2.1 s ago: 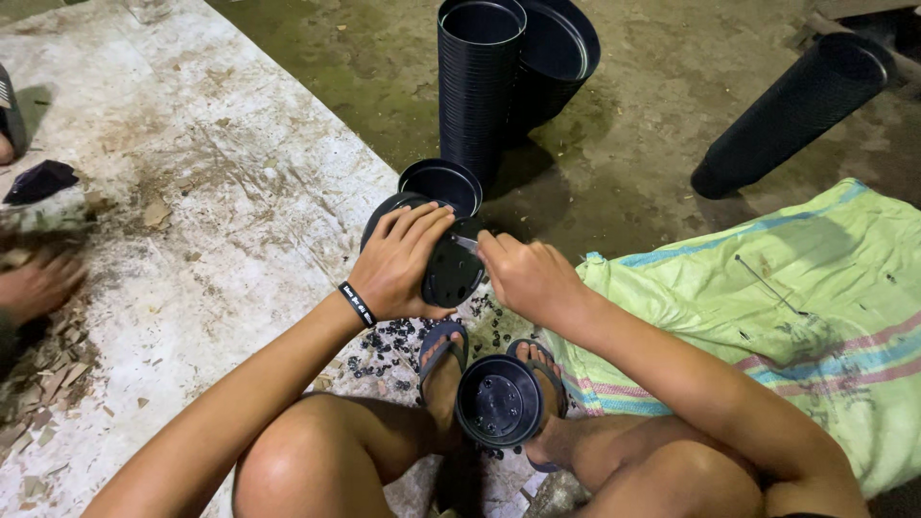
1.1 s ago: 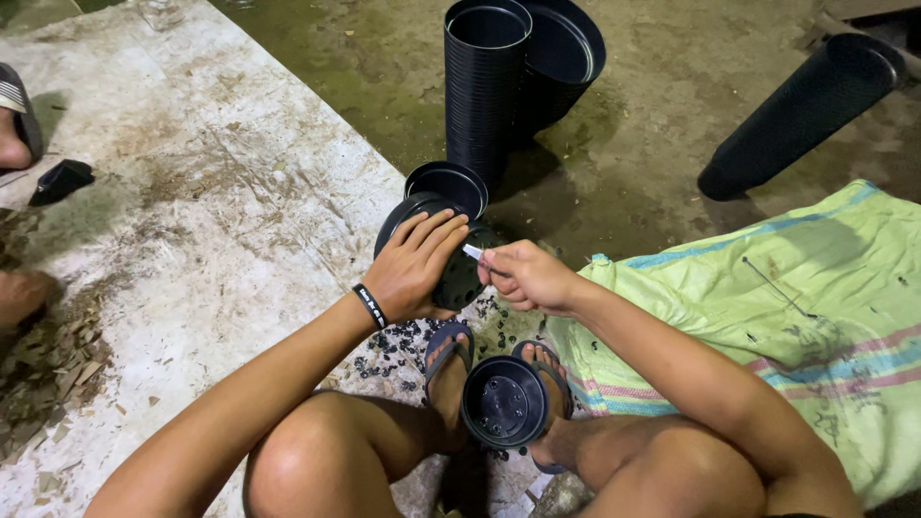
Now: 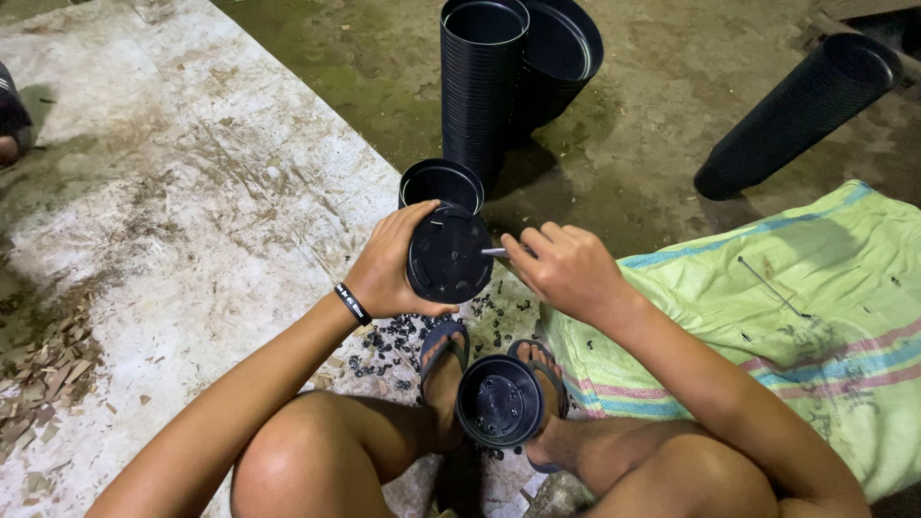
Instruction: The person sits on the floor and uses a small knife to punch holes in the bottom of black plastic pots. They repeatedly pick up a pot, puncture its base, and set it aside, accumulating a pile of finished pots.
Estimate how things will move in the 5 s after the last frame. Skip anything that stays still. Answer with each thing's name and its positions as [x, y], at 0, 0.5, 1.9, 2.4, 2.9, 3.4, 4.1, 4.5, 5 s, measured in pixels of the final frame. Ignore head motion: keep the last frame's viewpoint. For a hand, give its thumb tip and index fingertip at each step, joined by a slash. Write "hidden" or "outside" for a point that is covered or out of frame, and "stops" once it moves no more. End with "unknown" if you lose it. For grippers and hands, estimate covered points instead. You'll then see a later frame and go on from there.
small knife: [501, 253] [494, 253] [497, 257] [499, 263] [512, 265] [529, 243] [517, 224] [540, 115] [449, 203]
black plastic pot: [449, 255] [439, 254] [429, 237] [432, 244] [432, 243] [454, 249] [442, 246] [474, 150] [458, 173]
left hand: [452, 310]/[434, 202] [455, 305]/[443, 208] [451, 299]/[441, 210] [442, 309]/[451, 220] [447, 301]/[426, 203] [459, 302]/[434, 196] [452, 307]/[411, 190] [431, 364]/[428, 321] [496, 454]/[495, 448]
right hand: [519, 264]/[508, 239] [503, 264]/[509, 241] [509, 255]/[500, 277] [495, 271]/[500, 279] [520, 263]/[514, 289] [508, 260]/[512, 244] [501, 243]/[504, 242] [511, 156]/[525, 149] [456, 198]/[457, 196]

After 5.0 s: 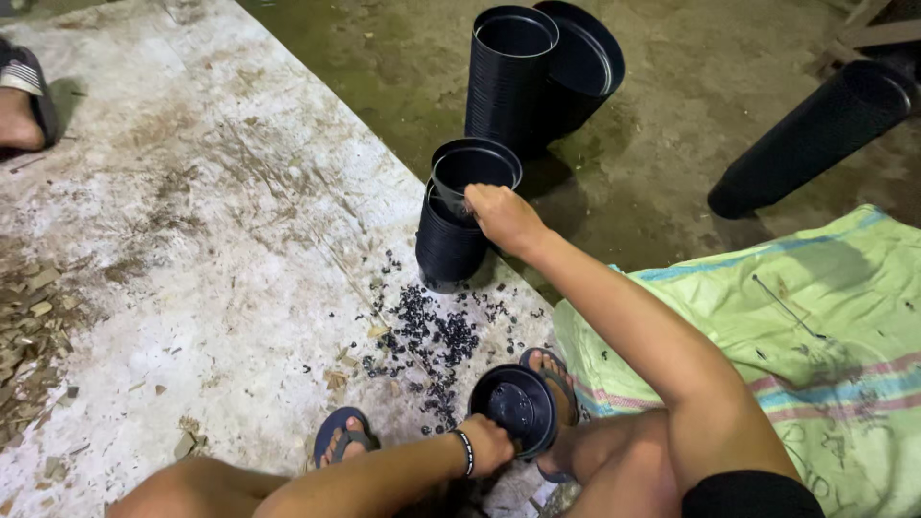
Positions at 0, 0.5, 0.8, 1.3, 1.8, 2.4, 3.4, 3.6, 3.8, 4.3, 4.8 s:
small knife: [463, 206] [460, 229] [466, 235] [467, 248] [463, 255] [460, 249] [476, 189] [473, 196] [475, 201] [476, 228] [458, 237]
black plastic pot: [473, 177] [457, 213] [462, 212] [465, 211] [467, 212] [473, 208] [427, 170] stops
black plastic pot: [512, 410] [506, 420] [508, 415] [510, 416] [514, 417] [516, 399] [434, 231] [439, 233] [431, 233] [422, 244] [418, 268]
left hand: [497, 456]/[497, 450] [499, 469]/[499, 463] [492, 464]/[484, 464] [494, 466]/[487, 465] [503, 467]/[496, 471] [517, 437]/[523, 437] [412, 239]/[379, 196] [445, 302]/[407, 189] [448, 293]/[410, 184] [433, 299]/[412, 197] [424, 319]/[418, 217]
right hand: [471, 200]/[472, 198] [472, 239]/[473, 229] [485, 251]/[482, 241] [489, 260]/[485, 250] [483, 265]/[480, 256] [478, 260]/[478, 250] [443, 273]/[473, 183] [438, 276]/[472, 201] [450, 240]/[466, 198] [466, 227]/[472, 234] [458, 242]/[469, 240]

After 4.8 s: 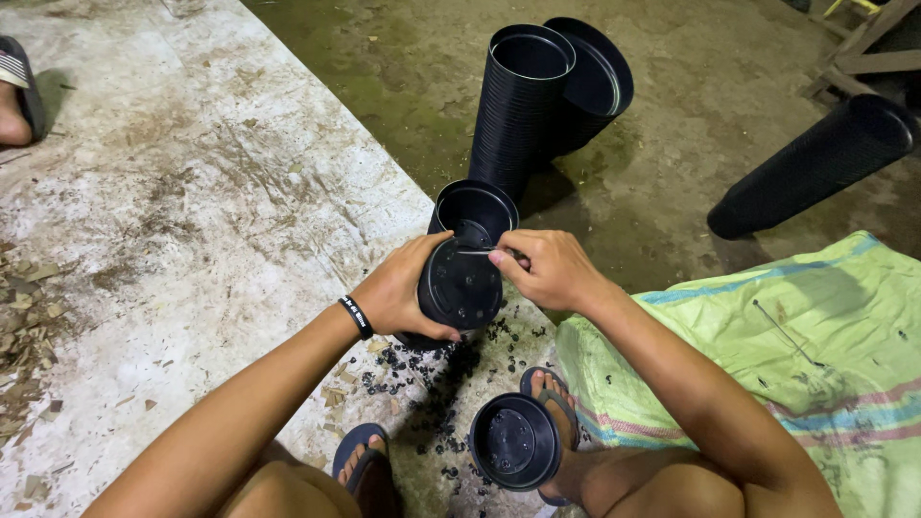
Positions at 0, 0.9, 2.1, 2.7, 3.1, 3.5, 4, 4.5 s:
small knife: [492, 253] [469, 256] [471, 292] [463, 255] [467, 268] [473, 270] [511, 250] [489, 259]
black plastic pot: [458, 288] [453, 294] [431, 227] [415, 216] [427, 222] [426, 231] [435, 254] [434, 273]
left hand: [454, 336]/[450, 231] [449, 340]/[452, 238] [440, 265]/[458, 228] [439, 271]/[442, 205] [437, 255]/[455, 219] [444, 291]/[448, 218] [431, 308]/[420, 204] [435, 318]/[431, 218]
right hand: [493, 259]/[503, 257] [472, 263]/[497, 258] [464, 269]/[481, 306] [466, 258]/[463, 265] [472, 260]/[458, 287] [480, 264]/[470, 295] [511, 260]/[519, 257] [499, 268]/[513, 260]

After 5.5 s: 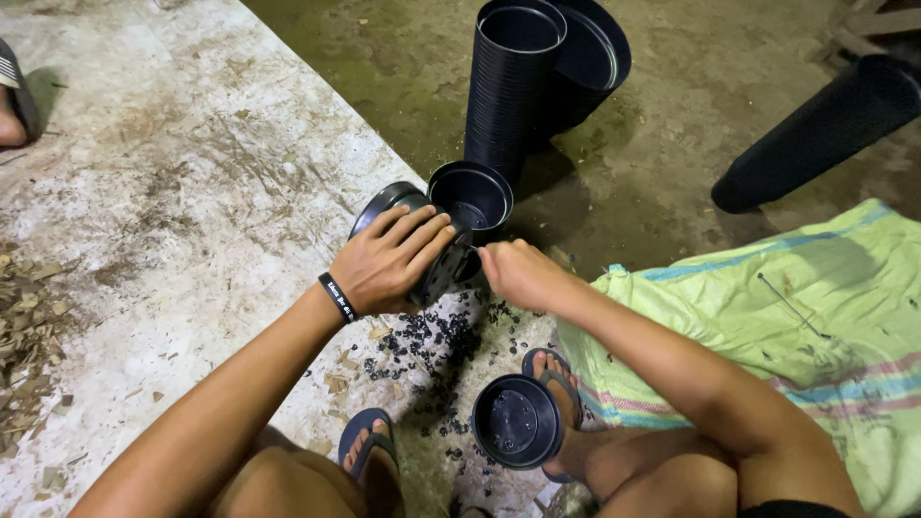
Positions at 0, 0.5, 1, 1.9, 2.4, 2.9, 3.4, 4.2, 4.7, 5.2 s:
small knife: [478, 249] [488, 247] [482, 246] [490, 254] [496, 245] [470, 263] [454, 279] [466, 293] [462, 287] [456, 262]
black plastic pot: [413, 245] [409, 223] [413, 229] [409, 228] [425, 253] [423, 260] [427, 277] [408, 219] [403, 210] [390, 204]
left hand: [412, 299]/[448, 227] [420, 286]/[436, 207] [426, 265]/[446, 216] [426, 281]/[393, 183] [426, 300]/[409, 199] [424, 305]/[409, 206] [437, 313]/[424, 219] [428, 268]/[441, 203] [431, 269]/[415, 198] [428, 257]/[390, 177]
right hand: [479, 253]/[494, 267] [489, 236]/[490, 259] [487, 239]/[484, 260] [491, 252]/[499, 274] [499, 254]/[502, 248] [486, 267]/[487, 255] [464, 288]/[469, 269] [465, 282]/[478, 311] [462, 275]/[464, 308] [466, 269]/[464, 272]

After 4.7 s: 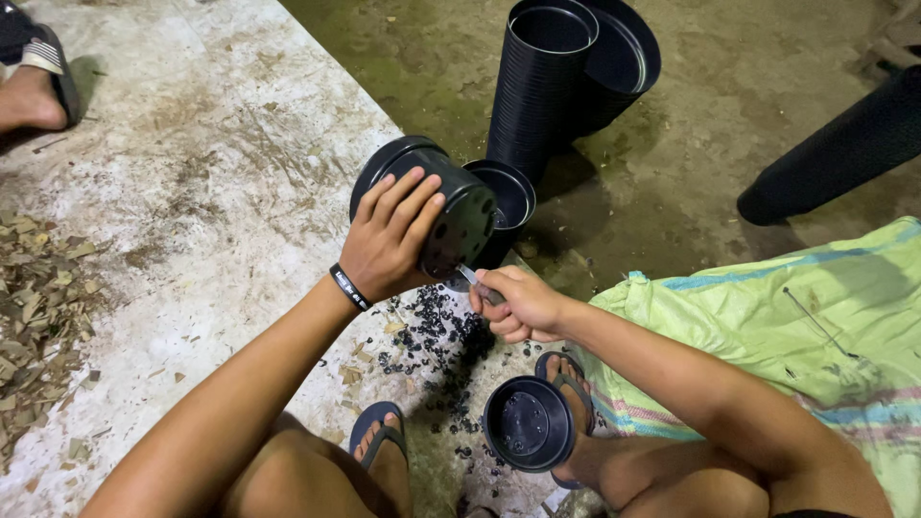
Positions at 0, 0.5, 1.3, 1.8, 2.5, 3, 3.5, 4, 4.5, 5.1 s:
small knife: [479, 285] [475, 259] [485, 281] [486, 269] [483, 255] [478, 256] [484, 264] [517, 234] [555, 174] [499, 225]
black plastic pot: [426, 206] [414, 199] [443, 201] [423, 203] [430, 222] [435, 228] [434, 227] [444, 223] [464, 195] [501, 201]
left hand: [451, 266]/[439, 194] [448, 253]/[416, 172] [452, 246]/[451, 208] [450, 260]/[399, 164] [445, 269]/[423, 172] [453, 276]/[427, 177] [450, 280]/[440, 182] [452, 277]/[418, 174] [466, 260]/[399, 165] [506, 485]/[528, 453]
right hand: [480, 273]/[481, 306] [485, 267]/[483, 270] [488, 274]/[506, 298] [502, 274]/[506, 292] [496, 264]/[497, 240] [493, 268]/[493, 239] [492, 264]/[511, 276] [513, 254]/[527, 258] [523, 203]/[536, 199] [511, 234]/[513, 226]

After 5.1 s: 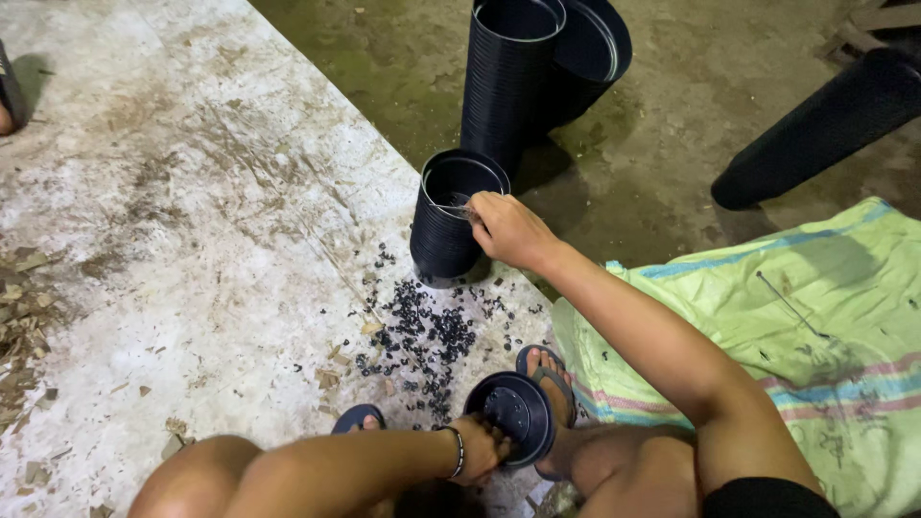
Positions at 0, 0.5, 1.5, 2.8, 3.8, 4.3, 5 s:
small knife: [463, 211] [473, 258] [468, 275] [486, 170] [489, 214] [456, 238] [441, 245]
black plastic pot: [463, 187] [458, 168] stops
black plastic pot: [509, 419] [514, 407] [517, 413] [457, 226] [413, 246] [409, 269] [409, 279]
left hand: [484, 472]/[505, 439] [512, 456]/[509, 445] [511, 459]/[516, 458] [397, 185]/[377, 181] [430, 302]/[421, 197] [425, 327]/[424, 213] [423, 329]/[427, 223]
right hand: [476, 220]/[477, 212] [493, 270]/[493, 260] [492, 286]/[490, 276] [462, 266]/[481, 157] [485, 225]/[495, 224] [460, 247]/[479, 237] [442, 253]/[473, 248]

